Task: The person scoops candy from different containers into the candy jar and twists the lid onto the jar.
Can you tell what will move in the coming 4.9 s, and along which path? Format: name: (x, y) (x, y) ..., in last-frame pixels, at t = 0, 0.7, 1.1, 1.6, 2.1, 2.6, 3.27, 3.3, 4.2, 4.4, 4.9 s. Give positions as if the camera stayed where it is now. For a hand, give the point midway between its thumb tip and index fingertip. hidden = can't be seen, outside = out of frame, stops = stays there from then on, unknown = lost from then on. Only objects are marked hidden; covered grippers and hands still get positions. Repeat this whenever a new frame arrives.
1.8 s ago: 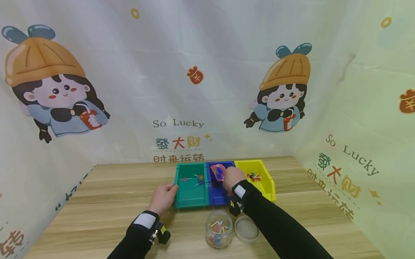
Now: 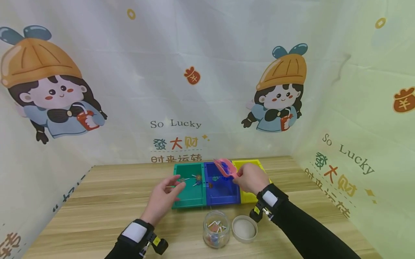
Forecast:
pink plastic scoop: (227, 169) (234, 171) (237, 175) (240, 182) (240, 192) (237, 204) (235, 209) stops
bunch of blue candies: (226, 168) (232, 171) (234, 173) (236, 180) (236, 192) (234, 204) (231, 211) (230, 212) (213, 226) stops
left hand: (180, 175) (195, 193) (204, 205) (211, 216) (213, 216) (213, 216) (214, 217) (214, 217) (213, 217) (213, 217) (211, 212)
right hand: (229, 178) (237, 178) (241, 182) (244, 189) (247, 196) (244, 201) (237, 201) stops

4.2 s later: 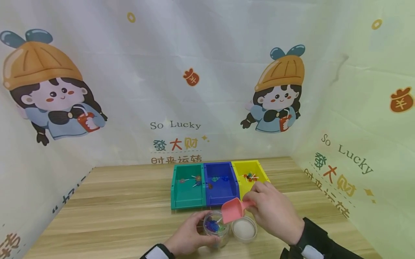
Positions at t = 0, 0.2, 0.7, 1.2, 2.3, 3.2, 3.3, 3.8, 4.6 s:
pink plastic scoop: (235, 209) (235, 209) (235, 208) (238, 196) (258, 175) (256, 186) (255, 187) (253, 187) (245, 178)
left hand: (213, 217) (212, 218) (211, 212) (201, 193) (170, 179) stops
right hand: (238, 201) (239, 202) (239, 200) (243, 192) (259, 175) (254, 181) (254, 182) (249, 184) (243, 178)

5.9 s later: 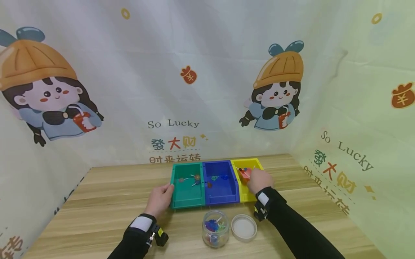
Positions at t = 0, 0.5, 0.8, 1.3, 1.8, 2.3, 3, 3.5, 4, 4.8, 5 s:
pink plastic scoop: (246, 174) (248, 171) (249, 169) (251, 168) (253, 168) (256, 169) (254, 178) (246, 185) (238, 196) (232, 210) (233, 212)
bunch of colorful small lollipops: (245, 171) (248, 173) (249, 172) (251, 170) (254, 170) (257, 172) (256, 179) (248, 187) (239, 198) (225, 212) (217, 219)
left hand: (171, 180) (171, 179) (170, 180) (168, 179) (167, 175) (178, 178) (200, 203) (208, 212) (211, 217) stops
right hand: (245, 178) (246, 179) (248, 178) (249, 176) (254, 173) (257, 174) (257, 182) (251, 188) (244, 196) (238, 204) (236, 205)

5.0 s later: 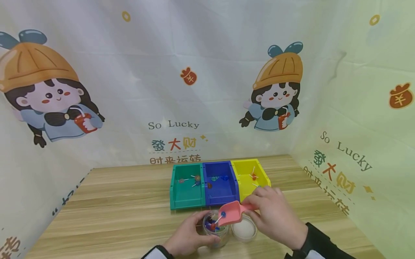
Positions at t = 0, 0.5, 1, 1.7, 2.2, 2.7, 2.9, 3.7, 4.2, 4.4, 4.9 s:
pink plastic scoop: (233, 212) (235, 212) (237, 204) (250, 184) (257, 179) (257, 183) (257, 184) (258, 188) stops
right hand: (236, 205) (238, 204) (241, 199) (251, 181) (258, 176) (258, 179) (257, 181) (257, 188) (258, 188) (257, 187) (249, 189)

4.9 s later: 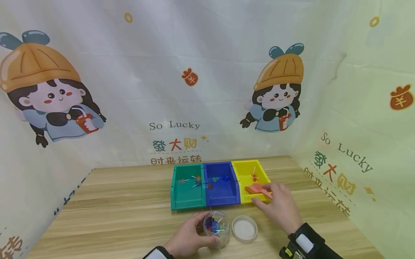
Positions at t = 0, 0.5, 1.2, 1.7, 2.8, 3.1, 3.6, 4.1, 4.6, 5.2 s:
round white jar lid: (244, 228) (244, 228) (244, 228) (245, 227) (242, 207) (230, 207) (217, 217) (216, 221) stops
right hand: (250, 190) (241, 202) (236, 222) (237, 221) (232, 197) (224, 201) (208, 217) (208, 222) (209, 222) (206, 221)

